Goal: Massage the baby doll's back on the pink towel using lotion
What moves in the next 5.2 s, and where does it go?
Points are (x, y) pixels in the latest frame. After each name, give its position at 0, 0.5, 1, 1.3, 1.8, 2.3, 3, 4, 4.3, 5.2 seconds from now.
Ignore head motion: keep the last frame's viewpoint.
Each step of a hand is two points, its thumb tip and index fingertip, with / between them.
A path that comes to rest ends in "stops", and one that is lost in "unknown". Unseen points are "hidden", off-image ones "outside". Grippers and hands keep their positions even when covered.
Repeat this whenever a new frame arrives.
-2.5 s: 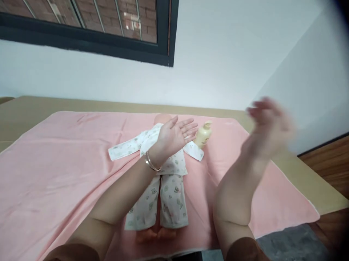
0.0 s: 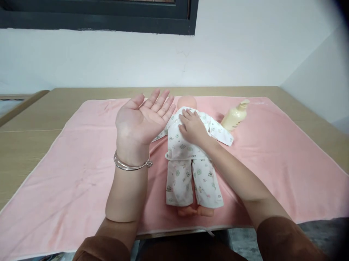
left hand: (145, 98)/(155, 86) (167, 108)/(175, 104) (178, 106)/(191, 101) (188, 105)/(202, 99) (218, 121)/(222, 103) (178, 110)/(191, 107) (187, 120)/(183, 111) (184, 121)/(187, 115) (183, 120)/(183, 114) (185, 121)/(185, 117)
right hand: (181, 124)/(179, 115) (186, 119)/(184, 111) (175, 121)/(175, 107) (195, 113)/(189, 94) (230, 111)/(219, 77) (203, 123)/(196, 94) (191, 118)/(189, 111) (193, 122)/(190, 115) (193, 120)/(192, 112) (193, 121)/(191, 115)

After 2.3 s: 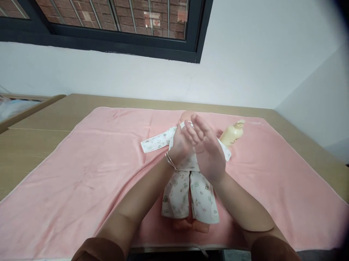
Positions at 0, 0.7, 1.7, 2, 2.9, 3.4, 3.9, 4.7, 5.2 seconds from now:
left hand: (182, 124)/(194, 122) (189, 133)/(186, 125) (186, 134)/(189, 128) (185, 132)/(185, 127) (187, 133)/(187, 130) (186, 133)/(187, 128) (185, 133)/(185, 129) (185, 133)/(184, 129) (185, 133)/(187, 127)
right hand: (204, 137)/(199, 114) (192, 131)/(191, 125) (194, 135)/(192, 128) (195, 133)/(193, 126) (194, 134)/(192, 129) (194, 134)/(192, 127) (195, 133)/(194, 128) (195, 133)/(194, 127) (195, 134)/(193, 125)

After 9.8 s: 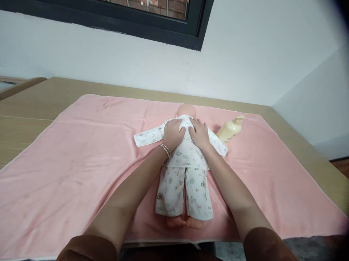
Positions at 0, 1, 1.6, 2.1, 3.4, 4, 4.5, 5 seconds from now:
left hand: (182, 127)/(183, 121) (180, 126)/(184, 123) (181, 127)/(185, 123) (180, 127)/(185, 123) (176, 121)/(180, 117) (176, 121)/(181, 120) (176, 121)/(180, 119) (182, 124)/(181, 118)
right hand: (191, 127)/(189, 119) (192, 128)/(189, 124) (193, 128)/(188, 124) (191, 127)/(187, 122) (186, 129)/(185, 120) (183, 130)/(185, 119) (182, 131)/(185, 121) (233, 121)/(233, 109)

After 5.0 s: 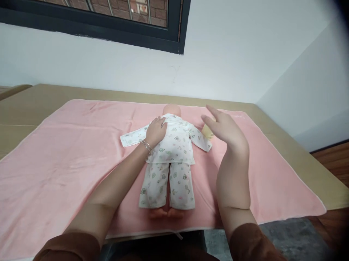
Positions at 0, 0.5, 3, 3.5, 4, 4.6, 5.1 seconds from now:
left hand: (166, 123)/(166, 118) (186, 116)/(199, 119) unknown
right hand: (204, 116)/(207, 106) (235, 117)/(238, 111) (151, 169)/(158, 113) (132, 224)/(137, 143) (179, 123)/(183, 97) (169, 129)/(168, 122) (166, 130)/(164, 122)

